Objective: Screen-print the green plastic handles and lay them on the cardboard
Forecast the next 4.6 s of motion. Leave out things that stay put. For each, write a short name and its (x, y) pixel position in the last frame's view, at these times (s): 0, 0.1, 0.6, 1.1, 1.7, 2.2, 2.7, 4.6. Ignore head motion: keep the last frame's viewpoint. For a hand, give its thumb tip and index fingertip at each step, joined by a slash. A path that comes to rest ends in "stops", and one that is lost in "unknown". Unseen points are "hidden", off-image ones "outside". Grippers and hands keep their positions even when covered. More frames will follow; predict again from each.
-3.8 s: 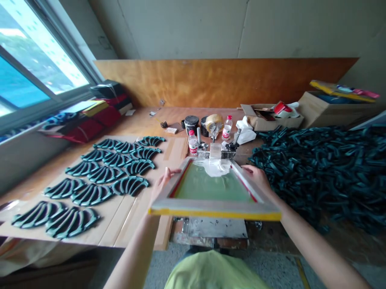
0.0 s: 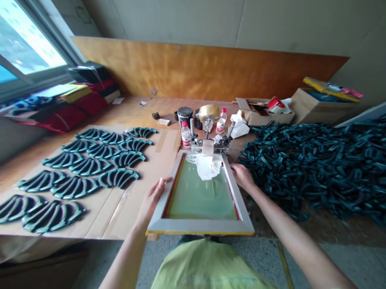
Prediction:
screen-printing frame with green mesh: (201, 193) (200, 194) (200, 193) (200, 193) (205, 154) (194, 137) stops
small squeegee: (208, 147) (208, 147) (208, 174) (208, 177) hidden hidden hidden (207, 154)
green plastic handle: hidden hidden hidden hidden (211, 176) (186, 199) (140, 206) (141, 207)
left hand: (165, 180)/(171, 178) (172, 191)/(171, 183) (175, 192)/(171, 186) (175, 192)/(172, 186) (155, 146)/(169, 148) (184, 194)/(190, 202) (148, 206)/(143, 218) (176, 192)/(171, 185)
right hand: (230, 169)/(225, 165) (227, 161)/(225, 154) (217, 174)/(212, 177) (213, 179)/(209, 179) (224, 165)/(224, 161) (204, 199)/(200, 196) (258, 184)/(250, 182) (211, 159)/(209, 152)

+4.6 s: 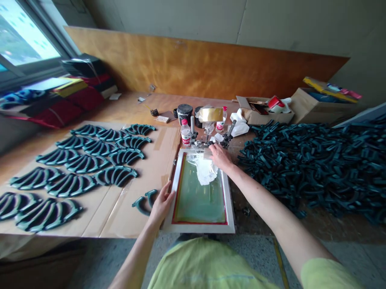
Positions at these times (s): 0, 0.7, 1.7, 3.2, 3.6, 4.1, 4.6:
screen-printing frame with green mesh: (201, 191) (201, 191) (201, 191) (204, 180) (201, 191) stops
small squeegee: (208, 153) (207, 173) hidden (210, 143) (208, 156) (207, 170) (210, 148)
green plastic handle: hidden hidden (211, 175) (134, 210) stops
left hand: (176, 190)/(171, 183) (174, 190)/(173, 185) (173, 156)/(181, 157) (157, 165)/(170, 167) (176, 190)/(172, 183) (176, 191)/(173, 185) (171, 185)/(171, 178)
right hand: (212, 158)/(210, 151) (214, 175)/(208, 175) (213, 179)/(213, 173) (229, 167)/(225, 165) (209, 161)/(207, 157) (214, 173)/(210, 174) (211, 152)/(208, 138)

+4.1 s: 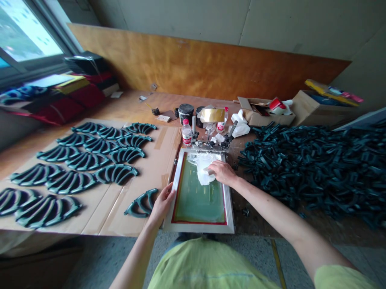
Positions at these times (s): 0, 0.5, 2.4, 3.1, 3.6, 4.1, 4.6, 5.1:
screen-printing frame with green mesh: (200, 191) (201, 193) (200, 191) (200, 191) (200, 191) (201, 193) (209, 144) (226, 138)
small squeegee: (207, 170) (211, 149) hidden (211, 151) (213, 175) (212, 161) hidden hidden
green plastic handle: hidden hidden (209, 176) hidden hidden hidden (212, 176) (191, 193)
left hand: (176, 190)/(174, 184) (171, 184)/(171, 177) (157, 152)/(162, 154) (175, 190)/(170, 182) (175, 191)/(172, 185) (175, 190)/(171, 182) (154, 138)/(171, 143) (194, 190)/(197, 195)
right hand: (215, 173)/(210, 174) (212, 152)/(209, 138) (212, 178)/(208, 178) (218, 156)/(215, 147) (217, 177)/(214, 179) (212, 167)/(207, 161) (224, 167)/(224, 164) (202, 198)/(201, 194)

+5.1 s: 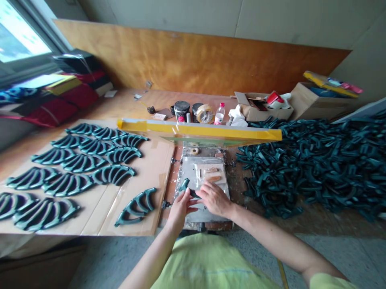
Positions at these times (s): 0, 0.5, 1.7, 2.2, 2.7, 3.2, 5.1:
screen-printing frame with green mesh: (201, 135) (201, 135) (201, 135) (201, 135) (201, 135) (201, 180) (193, 134)
green plastic handle: (150, 198) (150, 198) (149, 194) (120, 194) (119, 195) stops
green plastic handle: (141, 202) (141, 202) (140, 199) (109, 196) stops
green plastic handle: (133, 209) (133, 209) (130, 205) (99, 196) stops
green plastic handle: (125, 221) (125, 221) (123, 214) (94, 197) (92, 198) stops
green plastic handle: (189, 191) (123, 235) (115, 227) (83, 202) stops
left hand: (190, 189)/(194, 194) (123, 231)/(136, 226) (151, 200)/(140, 206) (118, 204)/(110, 199) (131, 179)/(123, 172) (155, 162)/(165, 164) (150, 142)/(163, 142)
right hand: (200, 196)/(198, 193) (253, 187)/(245, 186) (209, 176)/(206, 175) (210, 176)/(207, 173) (202, 181)/(198, 171) (231, 161)/(227, 158) (215, 177)/(212, 171)

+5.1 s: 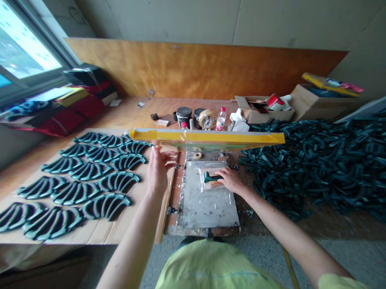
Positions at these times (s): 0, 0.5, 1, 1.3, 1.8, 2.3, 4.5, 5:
screen-printing frame with green mesh: (207, 140) (207, 140) (207, 140) (207, 140) (205, 156) (204, 139) stops
small squeegee: (211, 143) (211, 143) (211, 143) (211, 143) (211, 143) (207, 156) hidden hidden
green plastic handle: (212, 177) (163, 201) (157, 206) stops
green plastic handle: hidden hidden (260, 176) (217, 177) (212, 177) hidden hidden (150, 214)
green plastic handle: hidden hidden hidden hidden hidden hidden (258, 186) (218, 178)
left hand: (155, 149)/(168, 148) (164, 195)/(164, 208) (156, 197)/(153, 203) (165, 159)/(168, 162) (156, 153)/(168, 158) unknown
right hand: (219, 181)/(215, 175) (249, 183)/(248, 184) (255, 179)/(264, 170) (218, 181)/(217, 178) (219, 182)/(211, 176) (210, 160)/(208, 155) (260, 184)/(254, 181) (220, 180)/(215, 174)

